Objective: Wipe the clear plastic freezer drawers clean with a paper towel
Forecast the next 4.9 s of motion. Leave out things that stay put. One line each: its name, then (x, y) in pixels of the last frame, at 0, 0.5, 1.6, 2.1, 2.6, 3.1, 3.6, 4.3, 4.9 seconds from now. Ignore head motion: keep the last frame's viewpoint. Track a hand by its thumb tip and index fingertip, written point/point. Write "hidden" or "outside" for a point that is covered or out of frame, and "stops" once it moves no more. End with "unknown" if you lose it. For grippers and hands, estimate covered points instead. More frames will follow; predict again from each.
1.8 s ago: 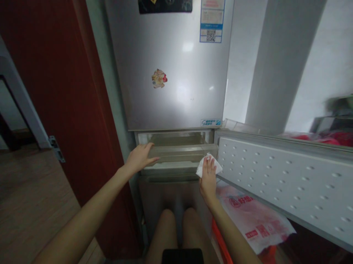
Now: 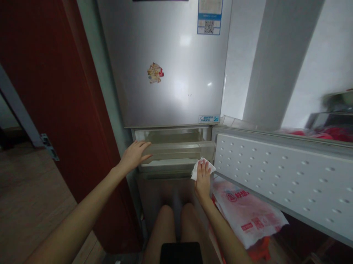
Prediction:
white paper towel: (202, 169) (208, 164) (212, 157) (208, 170) (208, 157) (204, 163) (204, 169) (204, 165) (214, 149)
right hand: (200, 178)/(200, 163) (202, 175)/(206, 158) (207, 168)/(211, 149) (203, 179)/(207, 162) (202, 168)/(206, 151) (200, 171)/(201, 154) (201, 179)/(201, 163) (201, 174)/(201, 158) (209, 159)/(208, 140)

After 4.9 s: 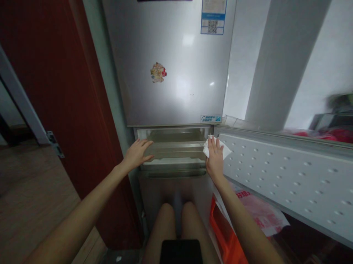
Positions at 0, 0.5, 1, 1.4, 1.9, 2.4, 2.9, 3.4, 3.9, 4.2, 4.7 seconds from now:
white paper towel: (216, 148) (212, 169) (187, 174) (185, 166) (187, 159) (185, 157) (188, 156) (165, 156) (187, 157) (178, 158) (158, 159)
left hand: (154, 155)/(152, 143) (154, 155)/(153, 142) (156, 156)/(153, 143) (157, 156)/(153, 142) (157, 156)/(152, 142) (157, 155)/(152, 142) (157, 155)/(153, 142) (153, 158)/(153, 142) (152, 158)/(153, 142) (152, 159)/(153, 142) (145, 160)/(155, 142)
right hand: (210, 158)/(210, 139) (207, 178)/(208, 160) (193, 172)/(191, 168) (194, 163)/(188, 158) (194, 158)/(190, 151) (188, 156)/(189, 149) (189, 155)/(189, 148) (168, 155)/(169, 149) (190, 156)/(191, 150) (181, 156)/(183, 151) (161, 156)/(163, 151)

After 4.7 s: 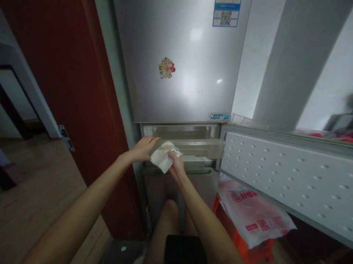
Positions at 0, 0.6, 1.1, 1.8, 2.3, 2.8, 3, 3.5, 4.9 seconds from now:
white paper towel: (164, 156) (162, 157) (162, 158) (195, 157) (196, 157) (167, 157) (165, 157) (191, 157) (175, 160)
right hand: (167, 153)/(169, 149) (163, 154)/(166, 149) (164, 155)/(166, 150) (198, 155)/(198, 148) (200, 156)/(201, 149) (172, 154)/(174, 151) (168, 154)/(170, 149) (194, 155)/(194, 150) (179, 157)/(182, 154)

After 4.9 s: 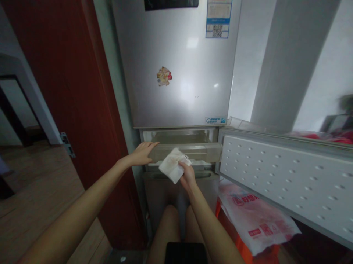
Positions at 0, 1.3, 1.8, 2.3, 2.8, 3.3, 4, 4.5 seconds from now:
white paper towel: (174, 164) (182, 162) (210, 178) (188, 161) (189, 160) (173, 156) (169, 158) (172, 164)
right hand: (178, 161)/(180, 158) (187, 159)/(185, 155) (203, 178)/(205, 169) (184, 168)/(181, 156) (189, 166)/(182, 156) (169, 162)/(163, 153) (164, 164)/(158, 155) (170, 170)/(162, 163)

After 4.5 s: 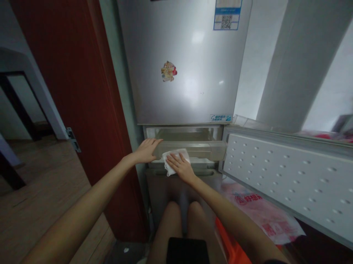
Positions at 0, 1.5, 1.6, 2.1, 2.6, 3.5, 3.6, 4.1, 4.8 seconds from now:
white paper towel: (175, 161) (196, 159) (195, 156) (182, 153) (171, 158) (186, 155) (189, 156) (197, 159) (195, 156)
right hand: (173, 166)/(165, 160) (196, 171)/(190, 154) (196, 168)/(189, 152) (179, 159)/(173, 150) (166, 163)/(160, 156) (183, 160)/(176, 154) (187, 160)/(180, 153) (199, 168)/(191, 154) (196, 161)/(190, 152)

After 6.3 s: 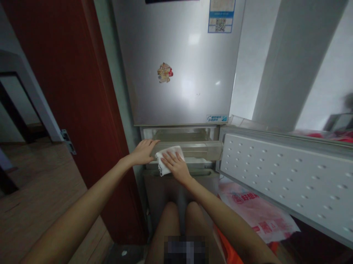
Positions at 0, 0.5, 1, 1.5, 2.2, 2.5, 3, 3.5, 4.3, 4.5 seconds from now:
white paper towel: (169, 159) (188, 156) (195, 163) (193, 159) (191, 155) (174, 154) (168, 159) (177, 157) (194, 163) (194, 167)
right hand: (168, 165)/(161, 159) (186, 161)/(179, 153) (197, 170)/(189, 158) (196, 165)/(188, 154) (189, 159)/(181, 152) (172, 159)/(165, 152) (164, 165)/(158, 158) (175, 162)/(168, 156) (194, 167)/(188, 158) (194, 172)/(187, 163)

